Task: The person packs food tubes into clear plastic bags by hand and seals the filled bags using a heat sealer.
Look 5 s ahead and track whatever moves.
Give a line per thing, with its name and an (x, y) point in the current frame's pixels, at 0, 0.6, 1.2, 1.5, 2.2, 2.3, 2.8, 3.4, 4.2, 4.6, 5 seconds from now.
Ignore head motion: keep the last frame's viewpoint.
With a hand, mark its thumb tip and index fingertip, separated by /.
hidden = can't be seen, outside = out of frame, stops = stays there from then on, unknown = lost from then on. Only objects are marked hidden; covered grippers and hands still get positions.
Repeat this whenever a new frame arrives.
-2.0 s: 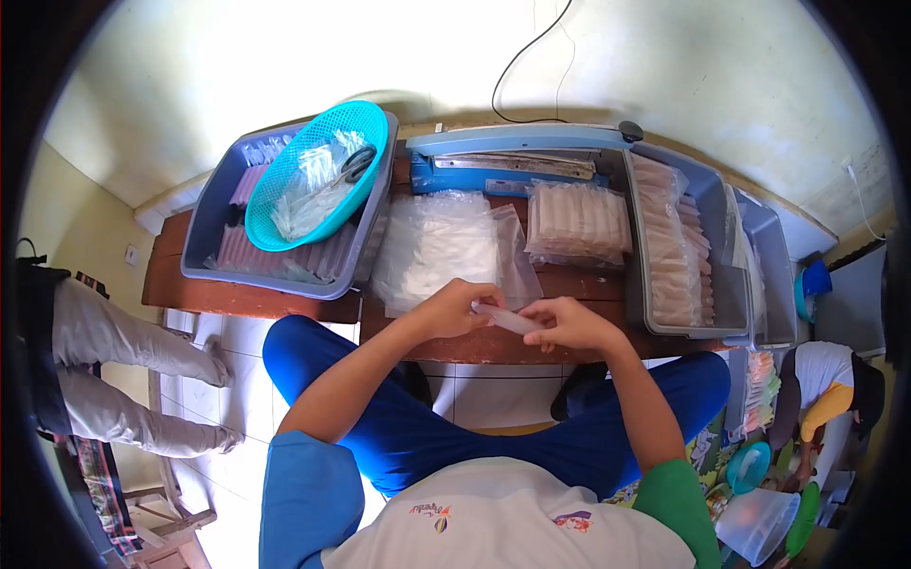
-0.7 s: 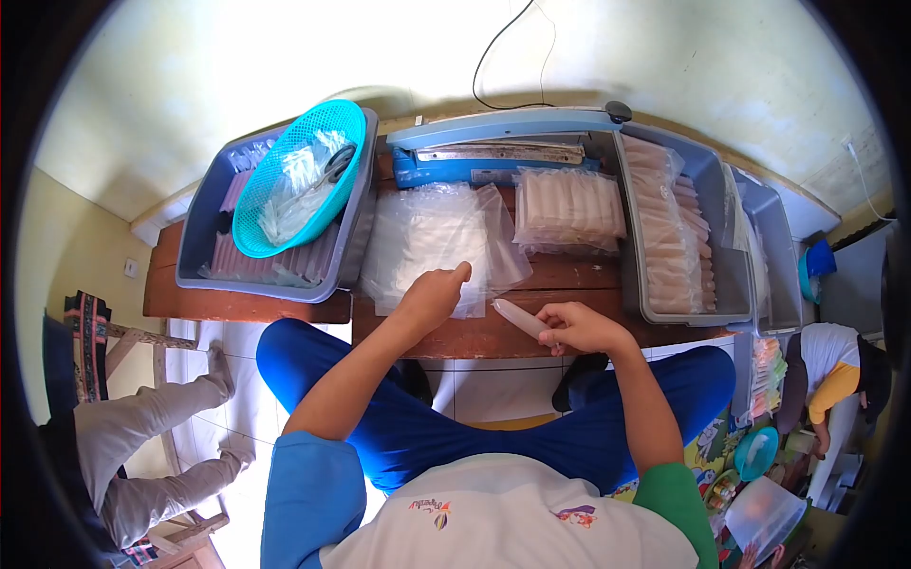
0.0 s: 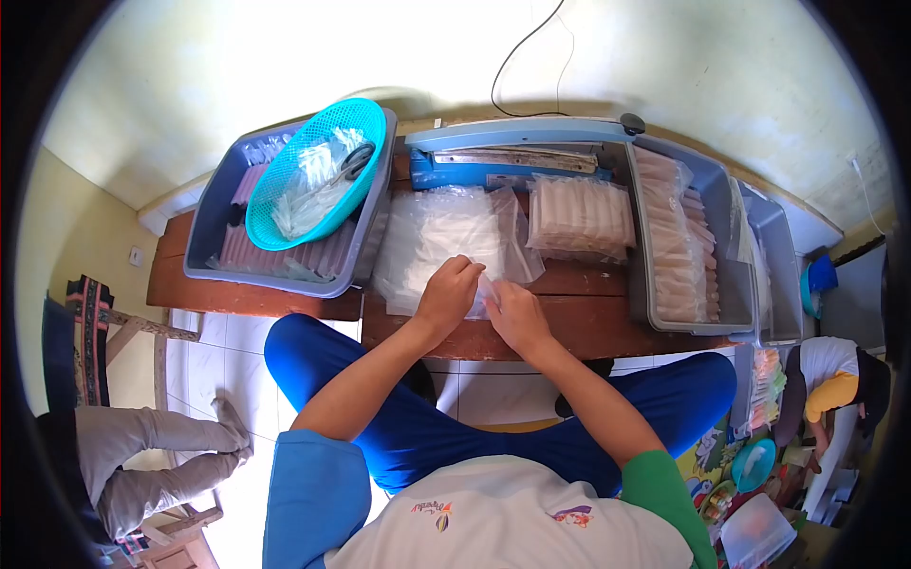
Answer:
clear plastic bag: (488, 242) (473, 236) (462, 232) (463, 231) (472, 236) (478, 230) stops
pinkish-brown food tube: (488, 292) (447, 257) (429, 241) stops
pinkish-brown food tube: hidden hidden hidden hidden hidden hidden hidden (704, 231) (717, 227) (695, 218) (557, 268)
left hand: (477, 276)/(482, 267) (460, 269)/(458, 267) (453, 270)/(455, 260) (451, 270)/(452, 256) (467, 275)/(465, 257) (486, 277)/(481, 258) (646, 256)/(643, 240) (698, 223)/(703, 211) (704, 228)/(707, 213) (673, 225)/(677, 204) (536, 267)/(534, 252)
right hand: (487, 300)/(496, 295) (468, 290)/(466, 276) (451, 273)/(455, 258) (448, 268)/(456, 256) (476, 288)/(475, 274) (497, 285)/(493, 270) (691, 260)/(691, 252) (718, 239)/(714, 226) (737, 234)/(736, 229) (712, 229)/(716, 214) (581, 284)/(582, 272)

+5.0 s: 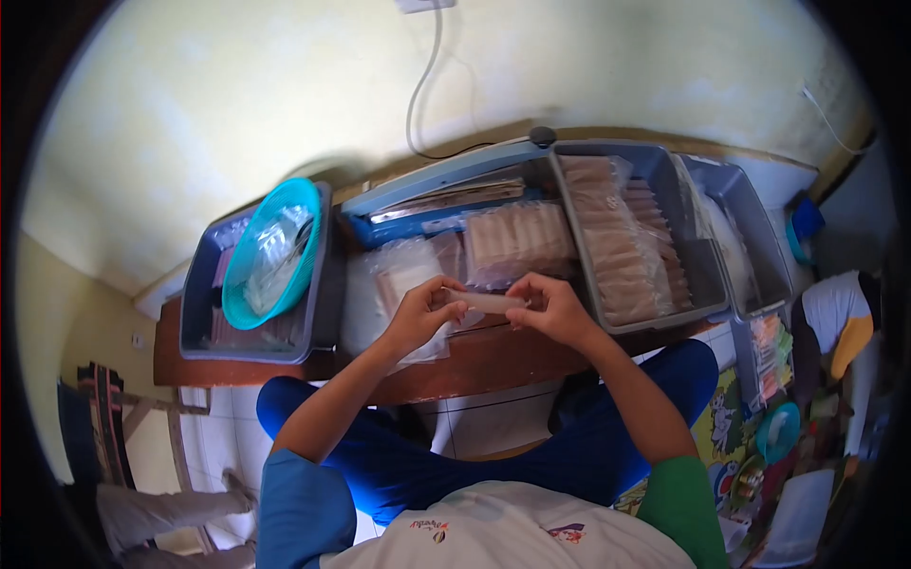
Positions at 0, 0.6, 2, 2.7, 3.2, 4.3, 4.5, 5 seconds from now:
pinkish-brown food tube: (485, 302) (477, 356) (429, 324) (396, 293) (397, 286) (390, 288) stops
left hand: (465, 305)/(464, 290) (419, 348)/(421, 319) (408, 322)/(401, 321) (408, 326)/(404, 321) (409, 329)/(406, 325) (399, 330)/(399, 330) (398, 334)/(396, 333) (467, 319)/(459, 311)
right hand: (509, 312)/(511, 299) (491, 355)/(499, 351) (421, 323)/(427, 319) (409, 319)/(401, 295) (424, 314)/(399, 280) (404, 321)/(397, 289) (408, 325)/(399, 284) (506, 317)/(505, 302)

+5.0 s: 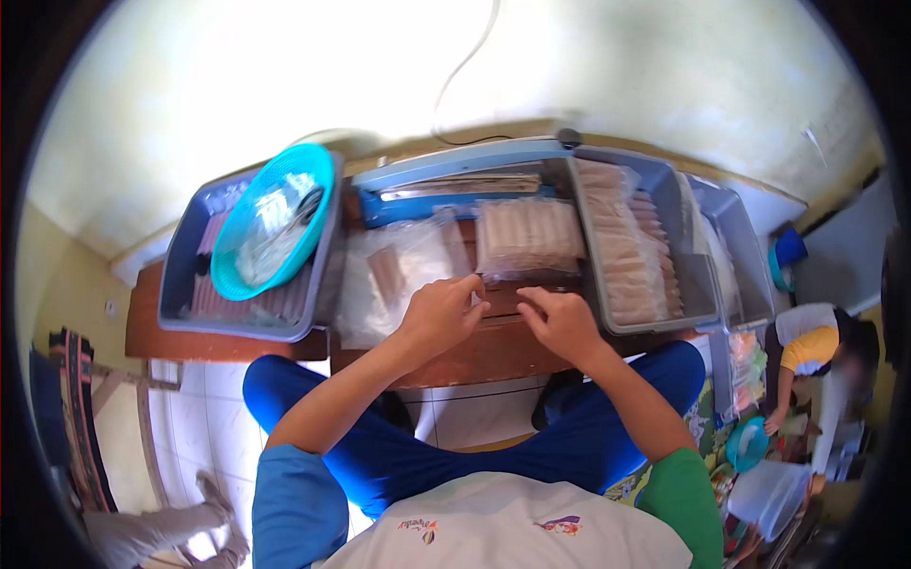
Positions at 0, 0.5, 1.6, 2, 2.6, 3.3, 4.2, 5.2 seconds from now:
pinkish-brown food tube: hidden hidden (685, 243) (600, 238) (482, 320) (443, 321) (405, 276) (398, 258)
left hand: (485, 306)/(478, 297) (640, 262)/(640, 250) (658, 245)/(662, 230) (577, 256)/(579, 231) (431, 326)/(442, 299) (431, 296)/(422, 294) (425, 293)/(419, 293) (424, 291)/(416, 289)
right hand: (523, 307)/(522, 292) (672, 258)/(673, 249) (691, 237)/(696, 234) (622, 234)/(625, 219) (503, 326)/(500, 309) (452, 338)/(448, 326) (430, 306)/(428, 294) (414, 277)/(408, 261)

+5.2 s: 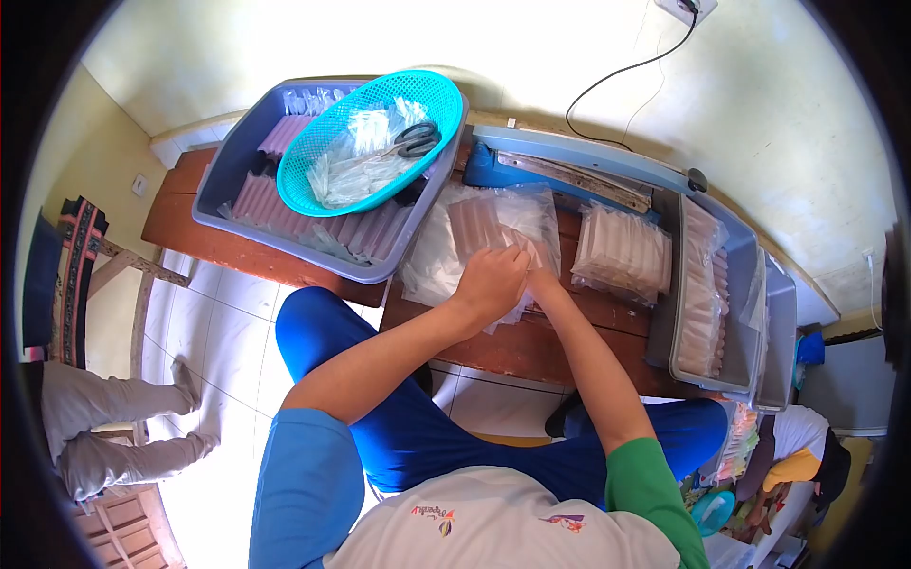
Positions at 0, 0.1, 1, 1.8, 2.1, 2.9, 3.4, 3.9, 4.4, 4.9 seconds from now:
pinkish-brown food tube: hidden hidden hidden hidden hidden (716, 299) (738, 298) (734, 297) (598, 300) (554, 312)
left hand: (523, 274)/(517, 269) (523, 275)/(517, 270) (521, 295)/(515, 287) (587, 296)/(579, 289) (694, 313)/(692, 304) (711, 293)/(712, 285) (727, 299)/(735, 282) (716, 313)/(726, 294) (579, 300)/(586, 286) (547, 318)/(551, 301)
right hand: (503, 252)/(501, 233) (505, 251)/(502, 232) (497, 273)/(498, 238) (625, 325)/(624, 311) (725, 318)/(728, 311) (724, 312)/(721, 304) (748, 302)/(754, 300) (738, 301)/(746, 289) (615, 311)/(618, 291) (582, 324)/(575, 312)

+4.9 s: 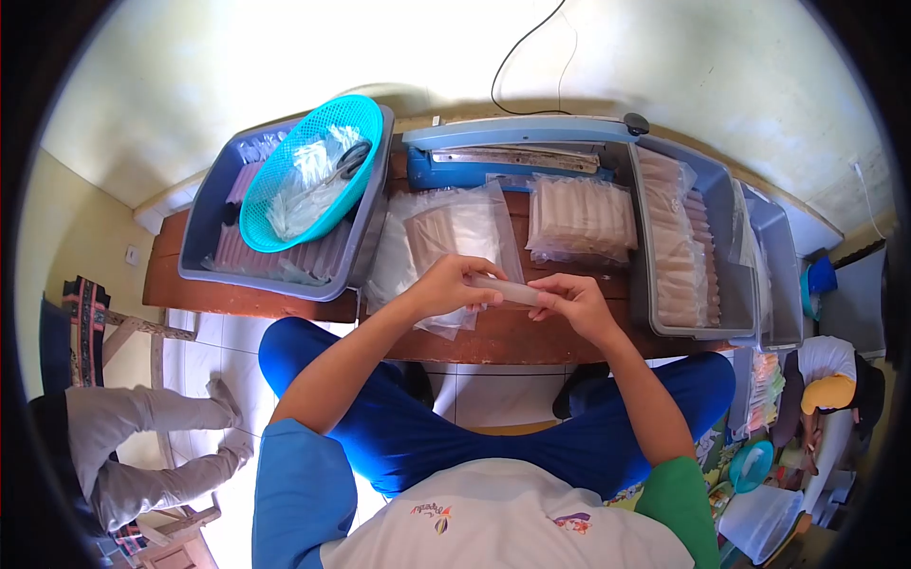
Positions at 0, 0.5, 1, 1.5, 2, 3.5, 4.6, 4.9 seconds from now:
pinkish-brown food tube: (507, 292) (506, 289) (530, 295) (533, 303) (530, 307) (464, 236) (456, 227) (456, 228)
left hand: (499, 300)/(502, 282) (495, 288)/(500, 279) (465, 301)/(471, 265) (450, 285)/(463, 267) (475, 304)/(473, 266) (474, 271)/(471, 267) stops
right hand: (538, 298)/(529, 287) (526, 309)/(525, 287) (557, 306)/(553, 290) (555, 312)/(554, 297) (550, 314)/(549, 301) (480, 268)/(482, 262) (467, 256)/(462, 236) (467, 261)/(478, 251)

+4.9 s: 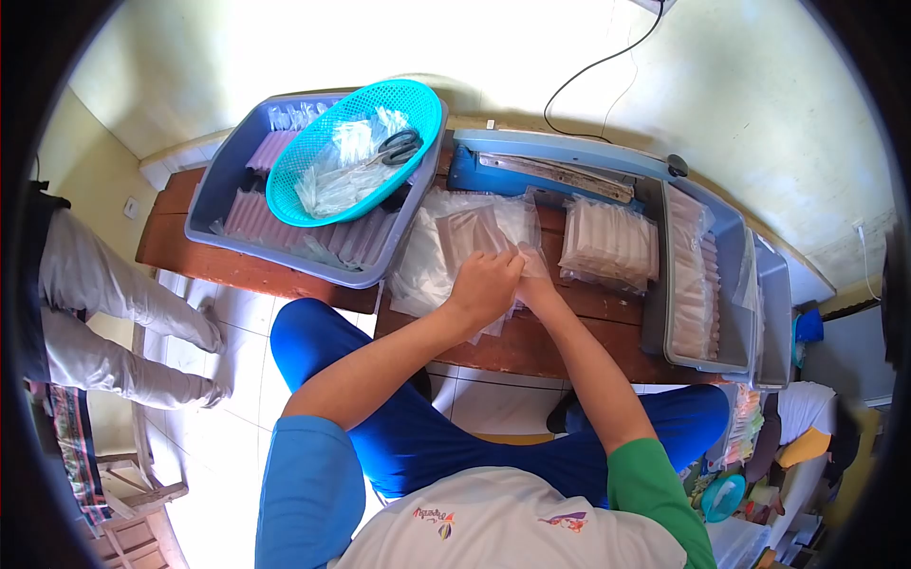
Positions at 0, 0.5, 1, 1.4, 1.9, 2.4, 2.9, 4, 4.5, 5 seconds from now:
pinkish-brown food tube: hidden hidden hidden hidden hidden (703, 293) (710, 283) (665, 267) (575, 291) (590, 283)
left hand: (512, 275)/(511, 272) (511, 277)/(511, 271) (525, 292)/(531, 282) (619, 266)/(617, 254) (718, 279)/(719, 272) (696, 295)/(695, 292) (708, 294)/(706, 283) (646, 270)/(645, 254) (560, 276)/(558, 276) (534, 286)/(535, 258)
right hand: (496, 268)/(508, 260) (491, 265)/(499, 257) (534, 306)/(530, 298) (687, 278)/(685, 274) (720, 286)/(720, 280) (712, 294)/(715, 288) (716, 282)/(721, 277) (684, 280)/(685, 266) (592, 310)/(593, 286) (606, 298)/(607, 280)

